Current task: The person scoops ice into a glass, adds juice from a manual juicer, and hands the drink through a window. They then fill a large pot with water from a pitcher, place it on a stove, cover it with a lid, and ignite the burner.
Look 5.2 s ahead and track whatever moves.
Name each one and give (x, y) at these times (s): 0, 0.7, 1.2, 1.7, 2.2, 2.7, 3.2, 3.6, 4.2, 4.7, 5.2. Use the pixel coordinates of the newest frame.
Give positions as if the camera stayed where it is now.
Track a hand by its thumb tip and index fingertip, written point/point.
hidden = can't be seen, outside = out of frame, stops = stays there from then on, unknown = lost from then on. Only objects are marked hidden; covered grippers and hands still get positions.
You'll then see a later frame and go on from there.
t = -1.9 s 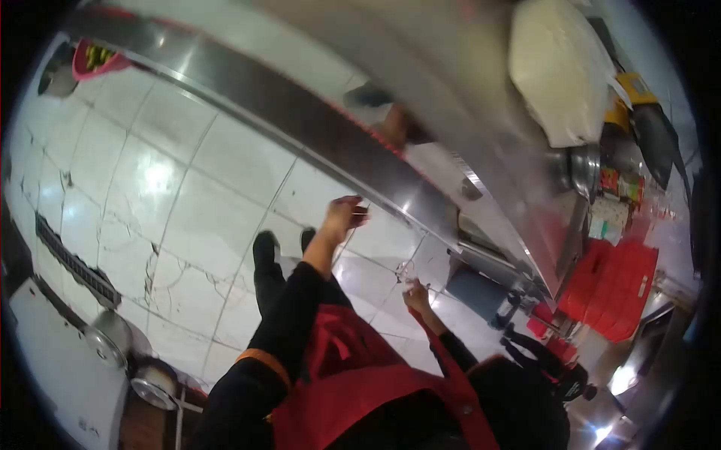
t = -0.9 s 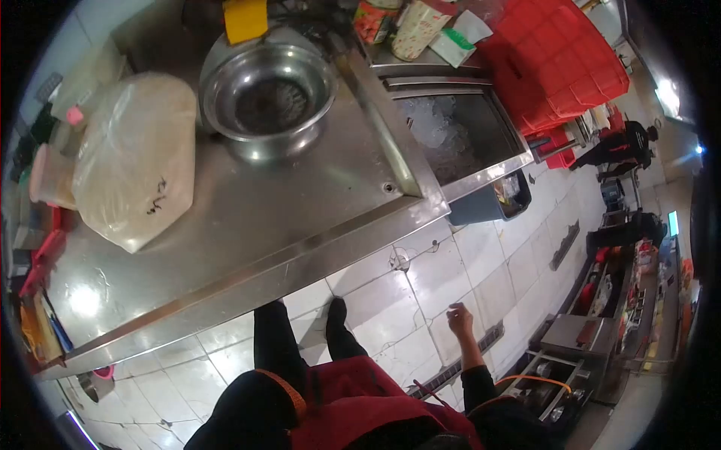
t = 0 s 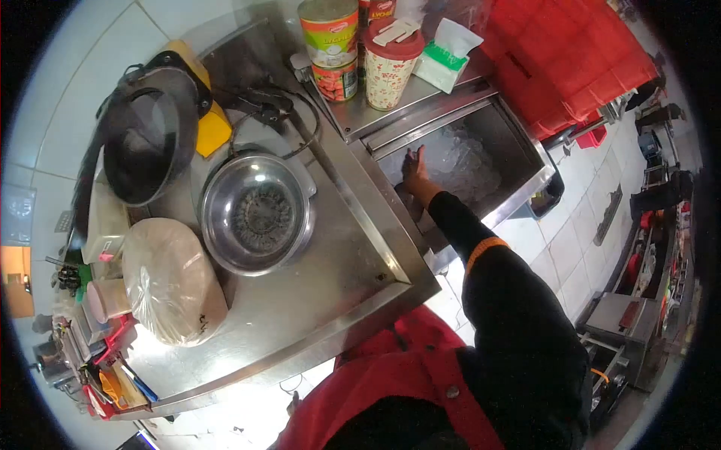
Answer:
clear glass mug: (328, 379) (390, 360) (402, 360) (413, 352) (418, 352) (423, 353) (426, 357) (431, 362) (426, 311) (475, 142) (482, 154)
metal ice scoop: (408, 198) (489, 160) (445, 188) (464, 179) (431, 207) (412, 211) (420, 216) (424, 216) (447, 178) (525, 114) (522, 135)
left hand: (298, 391)/(301, 399) (377, 367)/(385, 369) (393, 371)/(401, 369) (402, 365)/(409, 362) (406, 362)/(412, 361) (405, 360)/(415, 359) (413, 367)/(425, 367) (435, 380)/(434, 387) (416, 365)/(428, 373) (457, 141)/(452, 164) (474, 146)/(463, 157)
right hand: (407, 176)/(406, 164) (504, 148)/(508, 147) (468, 176)/(459, 162) (478, 165)/(473, 159) (443, 188)/(442, 179) (424, 205)/(417, 190) (432, 204)/(420, 190) (439, 195)/(426, 189) (469, 161)/(453, 160) (544, 113)/(527, 106) (542, 129)/(533, 129)

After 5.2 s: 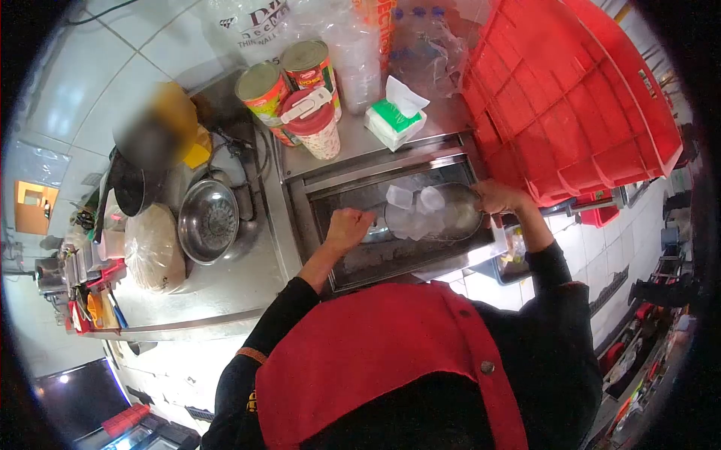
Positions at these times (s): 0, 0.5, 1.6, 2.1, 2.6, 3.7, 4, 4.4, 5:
clear glass mug: (383, 224) (370, 221) (376, 227) (372, 217) (356, 220) (259, 301) (217, 385) (220, 423) (186, 406)
metal ice scoop: (439, 213) (427, 213) (434, 214) (435, 204) (419, 221) (357, 270) hidden hidden hidden
sliding steel ice bin lid: (388, 174) (388, 174) (388, 174) (388, 174) (388, 174) (388, 174) (380, 159) (385, 151) (294, 236)
left hand: (372, 216)/(365, 222) (353, 215)/(351, 224) (361, 220)/(353, 227) (344, 217)/(345, 233) (324, 221)/(327, 238) (247, 328)/(238, 327) (212, 401)/(215, 400) (225, 435)/(224, 436) (192, 420)/(199, 426)
right hand: (481, 207)/(474, 205) (470, 201)/(461, 195) (477, 198)/(480, 197) (476, 193)/(468, 181) (454, 213)/(451, 208) (378, 216)/(372, 205) (349, 179)/(345, 174) (357, 171)/(360, 169) (244, 295)/(247, 296)

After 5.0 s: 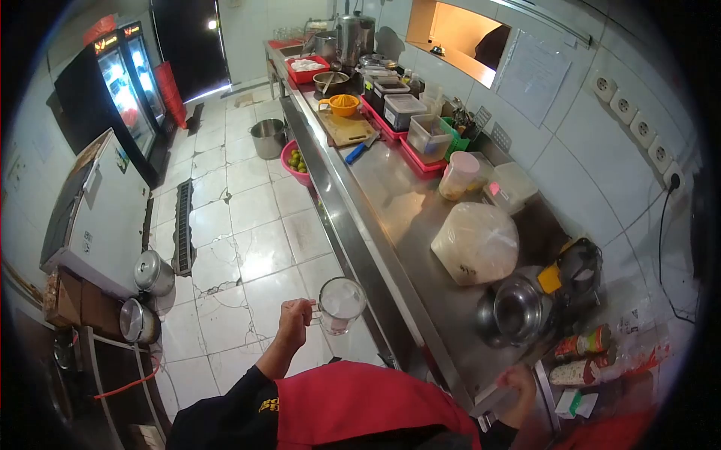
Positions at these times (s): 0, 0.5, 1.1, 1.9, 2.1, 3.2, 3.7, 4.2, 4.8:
clear glass mug: (340, 304) (282, 225) (272, 134) (297, 78) (306, 69) (320, 74) stops
clear container lid with handwritten label: (386, 82) (386, 82) (386, 82) (379, 54) (397, 58) (381, 63) (365, 51) stops
clear container lid with blue seal: hidden hidden hidden (381, 74) (381, 74) (381, 74) (381, 74) (380, 72) (380, 48)
left hand: (307, 303)/(304, 318) (258, 227)/(254, 236) (253, 135)/(251, 140) (285, 73)/(282, 77) (296, 64)/(292, 68) (309, 68)/(307, 69) stops
right hand: (506, 376)/(501, 376) (369, 211)/(368, 208) (342, 85)/(349, 79) (373, 49)/(374, 47) (403, 46)/(408, 47) (410, 80)/(411, 81) (405, 80)/(409, 79) (380, 71)/(399, 73) (389, 47)/(397, 47)

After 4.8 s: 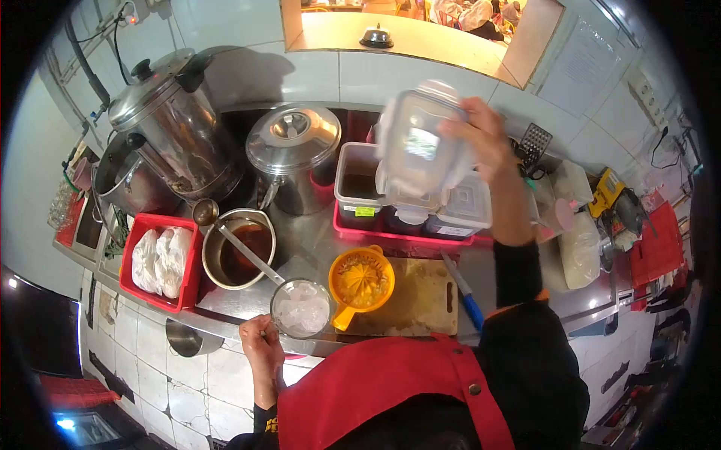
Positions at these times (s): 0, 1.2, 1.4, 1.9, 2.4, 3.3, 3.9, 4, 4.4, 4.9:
clear glass mug: (302, 309) (312, 242) (311, 241) (318, 230) (324, 226) (323, 227) (312, 225) (313, 227) (383, 276) (481, 288)
clear container lid with blue seal: (421, 142) (479, 203) stops
small steel ladle: hidden hidden (349, 186) (358, 168) (358, 168) (306, 193) (346, 162) (351, 170) (366, 182) hidden
left hand: (262, 318)/(265, 336) (273, 253)/(276, 272) (272, 253)/(275, 273) (282, 240)/(284, 261) (290, 229)/(294, 250) (290, 227)/(294, 247) (276, 233)/(282, 249) (275, 239)/(280, 257) (340, 282)/(342, 303) (461, 287)/(467, 292)
right hand: (446, 127)/(452, 115) (380, 200)/(370, 195) (344, 180)/(351, 168) (374, 116)/(379, 124) (404, 91)/(403, 99) (331, 185)/(341, 178) (350, 146)/(367, 146) (355, 142)/(373, 143) (380, 155)/(394, 168) (544, 230)/(536, 242)

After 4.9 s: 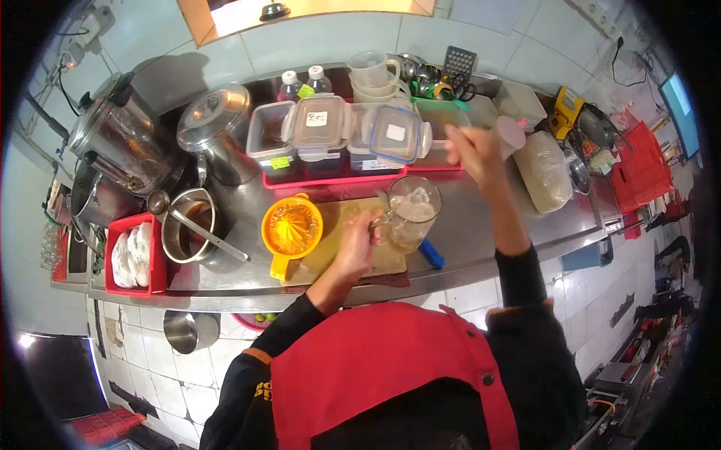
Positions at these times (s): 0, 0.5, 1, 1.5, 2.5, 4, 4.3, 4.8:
clear glass mug: (409, 214) (449, 195) stops
orange juicer reamer top: (292, 226) (292, 226) (292, 226) (297, 226) (305, 220) (305, 215) (321, 202) (436, 167)
orange juicer cup with handle: (287, 245) (287, 245) (287, 245) (299, 248) (306, 244) (305, 243) (320, 234) (427, 210)
blue-handled knife: (427, 250) (427, 250) (385, 224) (379, 225) stops
left hand: (372, 211)/(380, 215) (429, 195)/(435, 201) (332, 241)/(320, 224) (296, 278)/(293, 273) (315, 264)/(315, 265) (309, 268)/(309, 264) (321, 270)/(323, 261) (416, 240)/(423, 237)
right hand: (449, 131)/(448, 149) (444, 247)/(446, 243) (408, 251)/(402, 233) (315, 267)/(326, 259) (333, 235)/(332, 241) (341, 223)/(341, 230) (367, 213)/(361, 221) (489, 196)/(478, 202)

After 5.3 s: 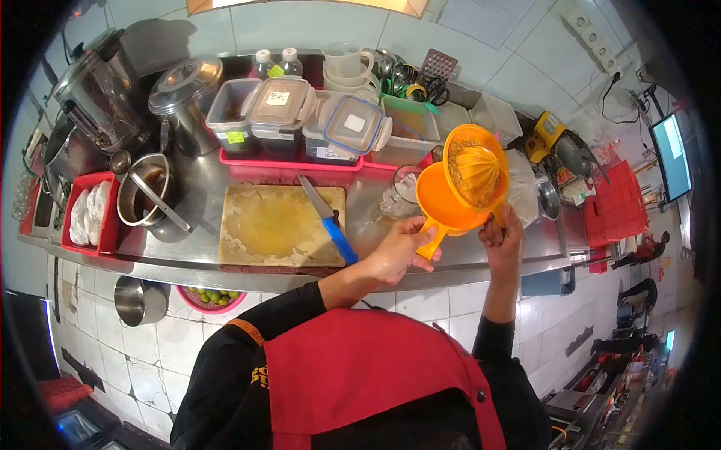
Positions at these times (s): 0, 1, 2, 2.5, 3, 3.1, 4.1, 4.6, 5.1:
orange juicer reamer top: (475, 166) (479, 152) (465, 135) (458, 128) (453, 125) (457, 128) (251, 213) (254, 203) (254, 203)
orange juicer cup with handle: (448, 199) (452, 193) (444, 186) (440, 183) (439, 182) (440, 182) (254, 231) (253, 217) (253, 217)
clear plastic measuring jug: (344, 61) (344, 61) (344, 61) (344, 61) (344, 61) (344, 61) (346, 60) (349, 49) (430, 101)
left hand: (435, 227)/(444, 228) (436, 219)/(447, 222) (425, 213)/(436, 215) (420, 209)/(435, 210) (420, 208)/(436, 210) (424, 211)/(439, 212) (250, 253)/(257, 248) (273, 237)/(244, 228) (263, 233)/(241, 228)
right hand: (512, 206)/(501, 213) (515, 188)/(506, 200) (509, 171)/(502, 181) (504, 163)/(498, 177) (501, 162)/(495, 176) (502, 167)/(496, 181) (369, 58)/(376, 58) (373, 37)/(378, 40) (463, 83)/(461, 81)

